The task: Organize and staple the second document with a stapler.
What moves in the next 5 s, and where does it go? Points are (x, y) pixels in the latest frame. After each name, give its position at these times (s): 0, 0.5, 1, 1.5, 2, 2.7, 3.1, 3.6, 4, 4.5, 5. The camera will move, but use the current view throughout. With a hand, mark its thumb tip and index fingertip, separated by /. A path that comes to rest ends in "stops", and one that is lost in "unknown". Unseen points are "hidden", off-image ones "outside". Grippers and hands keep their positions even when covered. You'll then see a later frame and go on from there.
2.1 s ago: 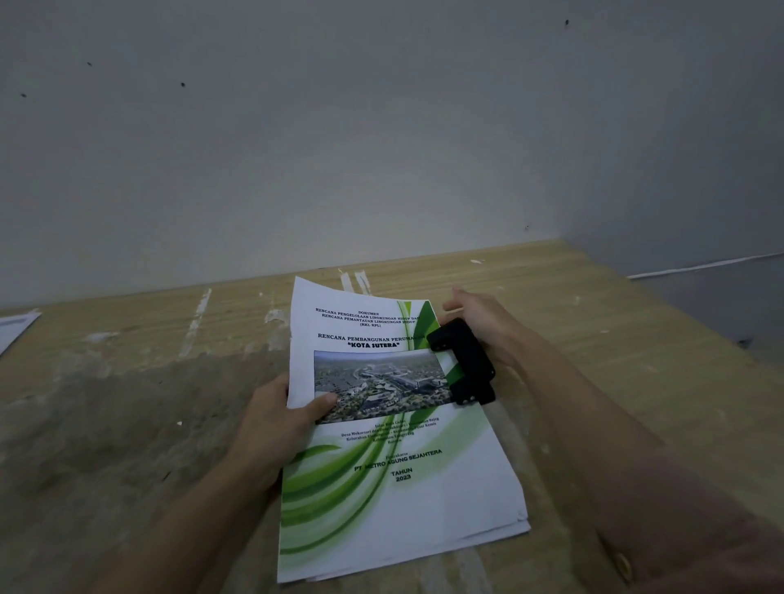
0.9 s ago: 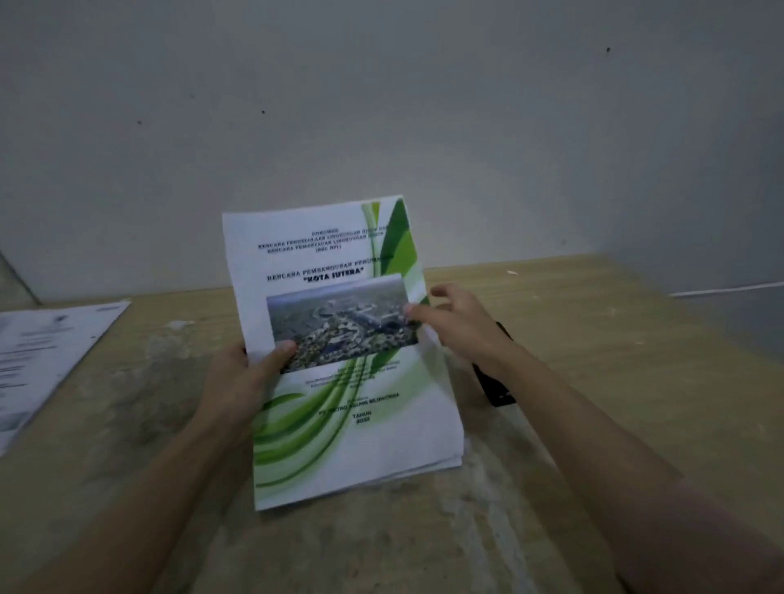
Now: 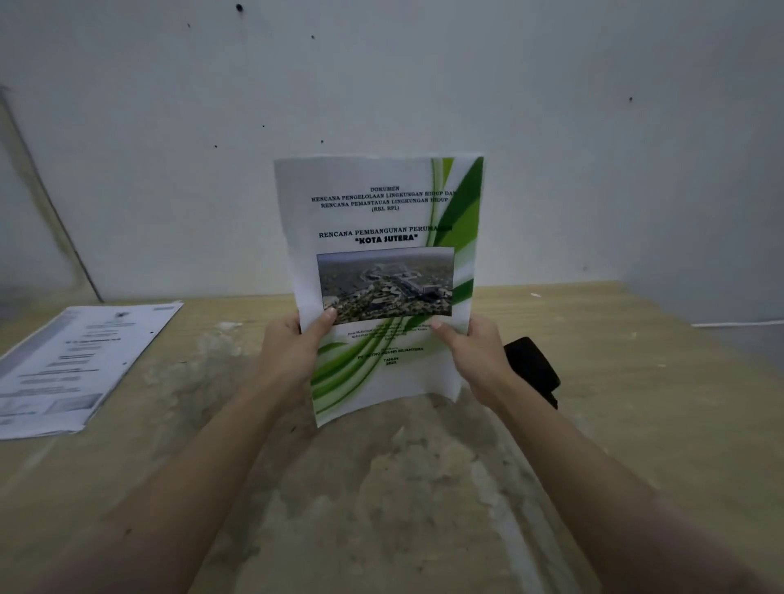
green and white document: (385, 294) (379, 293) (377, 293) (376, 294) (386, 388) (383, 385) (381, 385) (380, 380) (394, 376) (411, 371) (419, 377)
left hand: (335, 306)/(344, 319) (331, 311)/(335, 313) (327, 309)/(335, 316) (324, 308)/(331, 319) (340, 384)/(343, 388) (337, 381)/(335, 383) (334, 379)/(333, 378) (332, 376)/(327, 372) (352, 359)/(345, 363) (374, 353)/(364, 351) (386, 356)/(375, 360)
right hand: (433, 317)/(426, 319) (454, 296)/(441, 315) (466, 289)/(443, 310) (459, 291)/(445, 309) (453, 363)/(451, 371) (451, 377)/(450, 373) (448, 372)/(446, 367) (448, 374)/(439, 361) (463, 366)/(454, 355) (481, 338)/(484, 308) (493, 328)/(493, 291)

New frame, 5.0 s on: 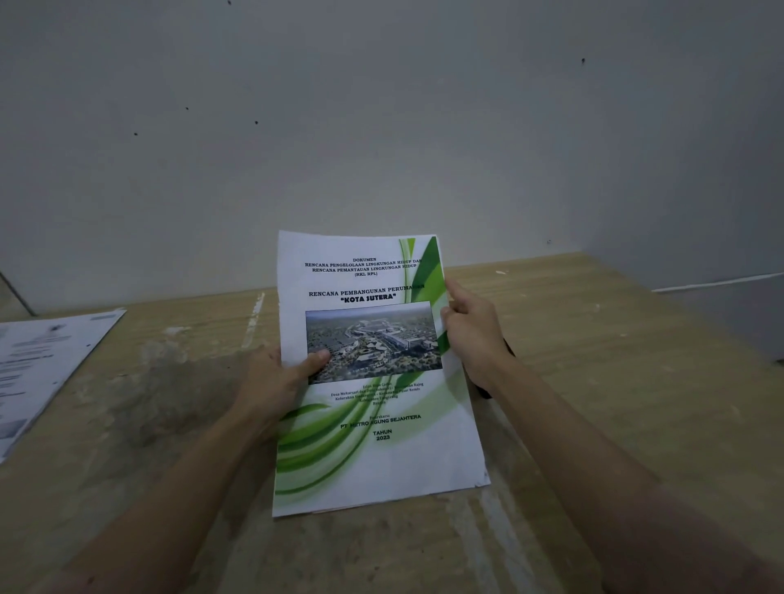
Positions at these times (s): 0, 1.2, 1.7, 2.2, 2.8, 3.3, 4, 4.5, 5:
green and white document: (374, 370) (378, 379) (397, 388) (399, 384) (422, 385) (422, 393) stops
black hole punch: (486, 389) (486, 389) (493, 361) (496, 358) (499, 357) (500, 356) (493, 356) (492, 367) (490, 364)
left hand: (335, 351)/(324, 357) (328, 362)/(327, 366) (352, 372)/(346, 373) (352, 369)/(347, 373) (377, 366)/(369, 368) (377, 370)/(370, 378) stops
right hand: (448, 312)/(448, 273) (456, 279)/(453, 268) (485, 326)/(472, 330) (485, 324)/(475, 324) (484, 323)/(475, 324) (479, 326)/(473, 330) (476, 318)/(475, 333) (484, 317)/(498, 317) (487, 320)/(502, 326)

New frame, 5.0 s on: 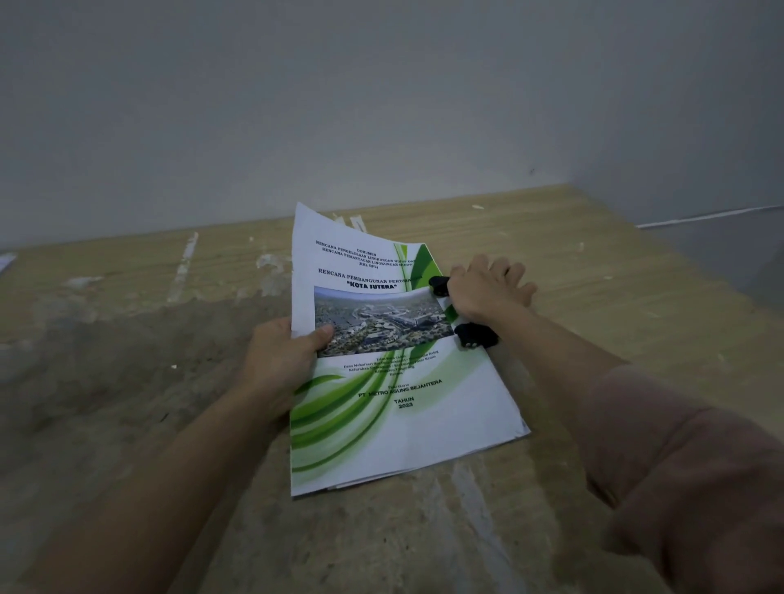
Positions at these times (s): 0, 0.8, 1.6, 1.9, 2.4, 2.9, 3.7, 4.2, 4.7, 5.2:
green and white document: (388, 350) (316, 347) (250, 251) (244, 194) (242, 211) (231, 254) outside outside outside outside
black hole punch: (466, 318) (462, 318) (444, 297) stops
left hand: (336, 325)/(328, 335) (252, 331)/(245, 334) (162, 242)/(161, 244) (139, 200)/(142, 197) (149, 213)/(152, 214) (127, 234)/(129, 239) outside outside outside outside
right hand: (462, 264)/(478, 270) (434, 272)/(447, 263) (328, 247)/(301, 232) (332, 223)/(307, 212) (326, 224)/(299, 212) (312, 259)/(289, 241) outside outside outside outside

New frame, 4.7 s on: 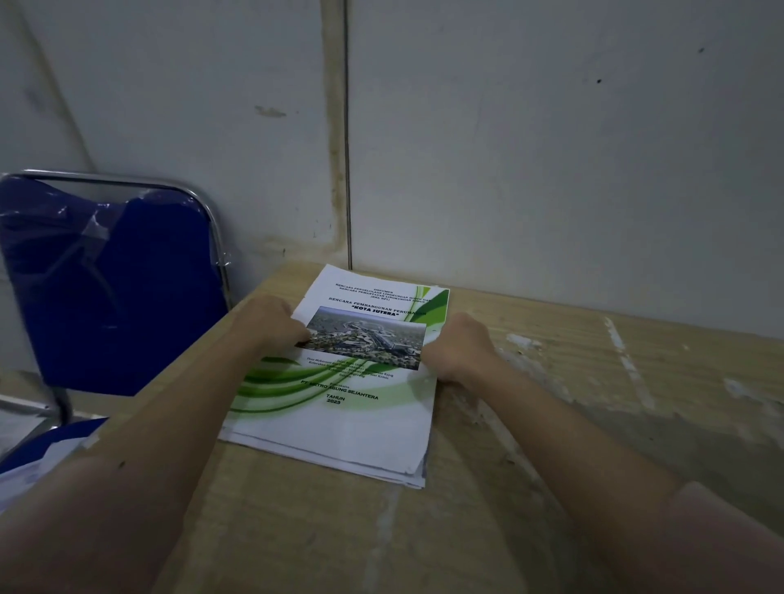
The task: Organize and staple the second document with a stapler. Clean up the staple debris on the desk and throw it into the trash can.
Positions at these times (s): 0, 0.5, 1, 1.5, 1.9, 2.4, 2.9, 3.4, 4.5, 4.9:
left hand: (312, 330)/(297, 332) (287, 357)/(267, 356) (279, 367)/(269, 352) (278, 351)/(255, 324) (593, 410)/(593, 377) outside outside outside outside outside
right hand: (435, 352)/(441, 350) (437, 375)/(439, 375) (436, 387)/(437, 379) (443, 383)/(439, 386) (633, 421)/(625, 411) outside outside outside outside outside

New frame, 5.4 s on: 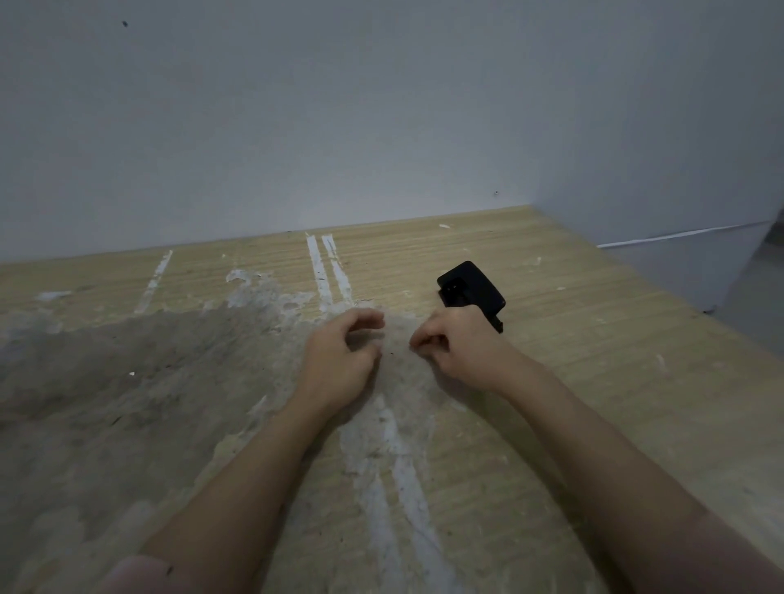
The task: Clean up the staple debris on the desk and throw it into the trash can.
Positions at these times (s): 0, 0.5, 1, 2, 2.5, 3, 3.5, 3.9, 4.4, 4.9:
black hole punch: (472, 291) (472, 291) (472, 291) (455, 292) (454, 268) (393, 311) stops
small white paper scraps: hidden hidden hidden (305, 363) (316, 358) (312, 361) (340, 419) outside outside hidden
left hand: (376, 339)/(384, 311) (353, 319)/(374, 310) (325, 318)/(378, 308) (295, 324)/(336, 309) (306, 319)/(349, 305) (301, 321)/(349, 308) (309, 362)/(394, 361) (416, 535)/(517, 545) outside outside
right hand: (418, 342)/(407, 342) (385, 350)/(386, 346) (335, 350)/(322, 349) (457, 313)/(451, 279) (459, 264)/(464, 278) (392, 305)/(417, 306) (351, 432)/(340, 407) outside outside outside

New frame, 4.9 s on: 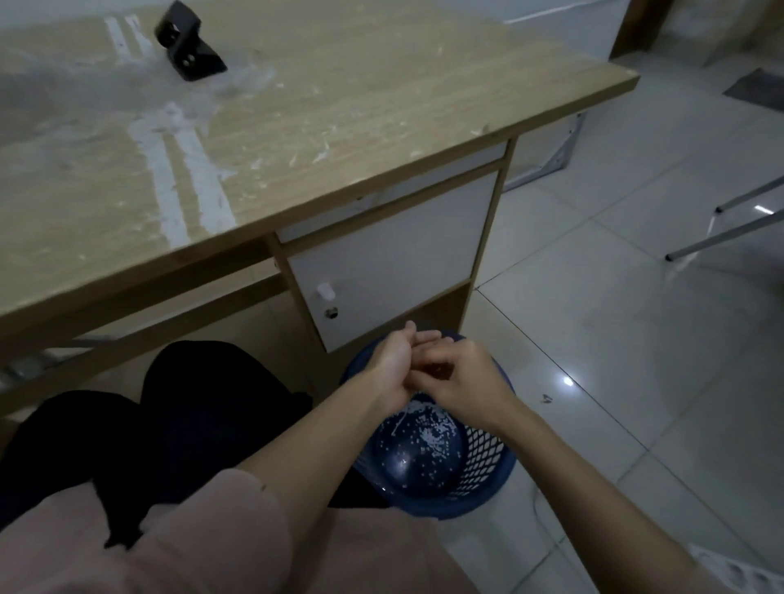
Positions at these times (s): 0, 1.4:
left hand: (411, 326)/(447, 339) (384, 314)/(431, 339)
right hand: (405, 371)/(393, 360) (419, 383)/(399, 373)

